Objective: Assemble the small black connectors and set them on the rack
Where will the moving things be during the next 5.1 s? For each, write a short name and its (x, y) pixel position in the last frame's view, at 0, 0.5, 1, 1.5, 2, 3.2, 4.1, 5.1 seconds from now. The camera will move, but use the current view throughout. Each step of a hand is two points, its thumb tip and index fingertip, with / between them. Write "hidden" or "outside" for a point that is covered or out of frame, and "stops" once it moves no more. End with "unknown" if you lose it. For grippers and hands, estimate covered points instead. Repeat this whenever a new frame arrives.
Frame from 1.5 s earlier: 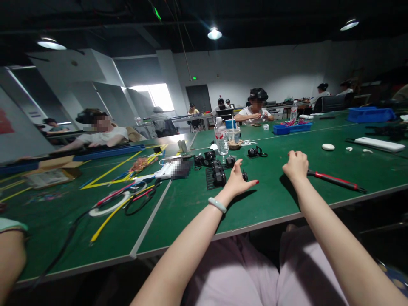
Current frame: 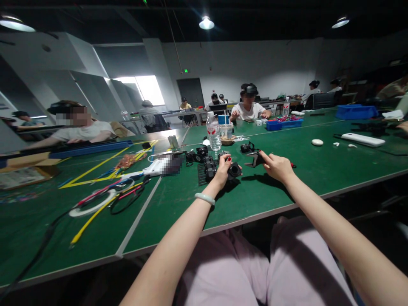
red-handled adjustable wrench: (271, 162) (262, 172) (259, 173) (255, 172) (251, 173) (243, 188) (240, 196) (240, 199)
left hand: (231, 159)/(231, 156) (227, 158)/(231, 156) (226, 158)/(232, 156) (224, 156)/(232, 155) (221, 156)/(230, 154) (217, 158)/(229, 157) (222, 159)/(232, 159) (227, 161)/(234, 160)
right hand: (266, 164)/(261, 152) (258, 174)/(251, 160) (256, 176)/(248, 162) (254, 176)/(244, 162) (248, 179)/(239, 161) (237, 190)/(239, 166) (244, 195)/(244, 176) (243, 198)/(243, 176)

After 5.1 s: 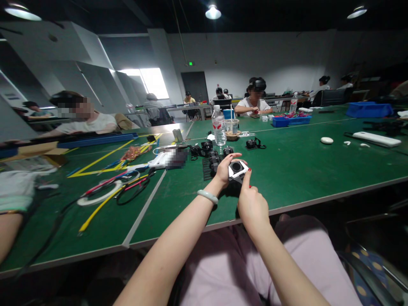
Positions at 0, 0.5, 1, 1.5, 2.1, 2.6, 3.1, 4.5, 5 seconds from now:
red-handled adjustable wrench: (248, 195) (247, 196) (248, 197) (251, 203) (266, 191) (275, 183) (273, 183) (268, 183) (264, 187)
left hand: (233, 156)/(241, 155) (234, 156)/(242, 156) (233, 155)/(241, 157) (230, 155)/(237, 155) (232, 155)/(240, 156) (237, 157)/(246, 159) (237, 158)/(247, 159) stops
right hand: (250, 193)/(250, 171) (249, 196)/(250, 173) (249, 199)/(252, 175) (249, 205)/(251, 179) (265, 195)/(257, 169) (277, 188)/(261, 167) (275, 188)/(260, 166) (267, 188)/(252, 166) (265, 191)/(255, 167)

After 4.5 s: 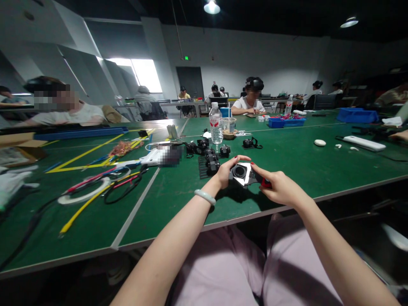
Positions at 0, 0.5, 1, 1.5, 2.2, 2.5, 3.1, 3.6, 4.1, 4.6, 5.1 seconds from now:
red-handled adjustable wrench: (266, 184) (263, 187) (261, 195) (258, 201) (253, 205) (254, 207) (259, 222) (296, 232) (341, 171) (326, 168) (319, 167)
small black connector with cap: (240, 172) (239, 171) (239, 172) (241, 173) (244, 174) (243, 174) (243, 171) (242, 171) (246, 173) stops
left hand: (241, 158)/(250, 159) (239, 157)/(249, 160) (238, 158)/(249, 161) (238, 159)/(249, 163) (240, 159)/(251, 163) (240, 160)/(252, 165) (239, 157)/(249, 161) (238, 157)/(247, 161) (245, 162)/(252, 165) (251, 169)/(254, 167) (259, 181)/(254, 166)
right hand: (265, 188)/(252, 166) (264, 191)/(254, 167) (260, 196)/(255, 170) (257, 200)/(257, 173) (252, 206)/(258, 179) (253, 207)/(258, 179) (253, 218)/(256, 191) (287, 228)/(286, 200) (336, 178)/(340, 175) (312, 168)/(319, 167) (307, 166)/(311, 167)

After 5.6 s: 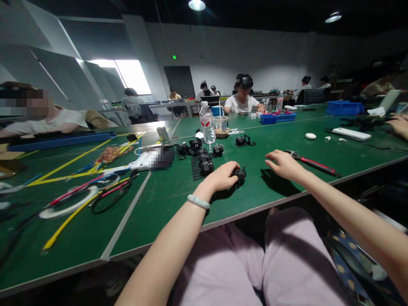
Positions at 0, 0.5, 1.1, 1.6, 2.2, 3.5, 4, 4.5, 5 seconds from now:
small black connector with cap: (240, 174) (239, 173) (238, 174) (239, 174) (240, 174) (241, 174) (240, 177) (238, 160) (227, 152)
left hand: (236, 177)/(242, 172) (242, 178)/(241, 173) (241, 176)/(240, 173) (240, 177)/(240, 173) (241, 177)/(241, 173) (242, 177)/(241, 173) (240, 170)/(239, 168) (198, 147)/(196, 152) (188, 157)/(186, 159)
right hand: (268, 162)/(267, 160) (246, 177)/(243, 170) (245, 177)/(241, 171) (246, 178)/(241, 172) (246, 178)/(241, 171) (246, 175)/(242, 171) (246, 184)/(241, 163) (240, 168)/(236, 153) (228, 156)/(227, 144)

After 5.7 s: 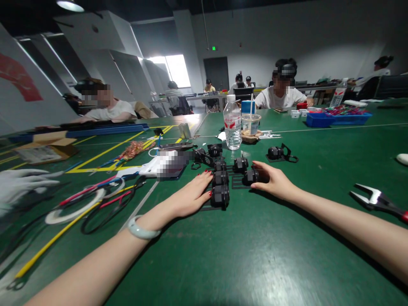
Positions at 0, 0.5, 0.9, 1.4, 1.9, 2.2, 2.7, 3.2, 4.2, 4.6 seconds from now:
small black connector with cap: (251, 176) (247, 177) (245, 176) stops
right hand: (253, 187)/(251, 162) (255, 188)/(249, 165) (251, 187)/(247, 164) (249, 185)/(245, 163) (249, 184)/(245, 163) (250, 184)/(245, 163) (250, 184)/(245, 164) (250, 183)/(245, 163) (287, 154)/(291, 145) (288, 156)/(285, 153)

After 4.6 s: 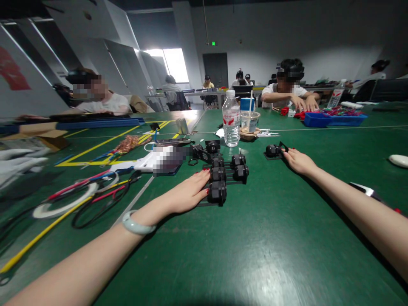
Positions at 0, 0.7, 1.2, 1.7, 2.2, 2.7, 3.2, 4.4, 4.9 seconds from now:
small black connector with cap: (273, 151) (277, 156) (280, 180) (267, 267) outside outside outside outside outside
left hand: (210, 191)/(215, 176) (208, 191)/(212, 174) (200, 178)/(201, 162) (208, 184)/(209, 162) (239, 251)/(257, 223) (250, 264)/(263, 229) (253, 261)/(266, 232) (260, 261)/(273, 230) (263, 259)/(274, 226)
right hand: (285, 154)/(282, 152) (288, 158)/(288, 161) (291, 175)/(290, 177) (285, 222)/(283, 216) (277, 253)/(274, 235) (278, 262)/(275, 239) (281, 264)/(275, 238) (282, 265)/(276, 242) (285, 266)/(278, 241)

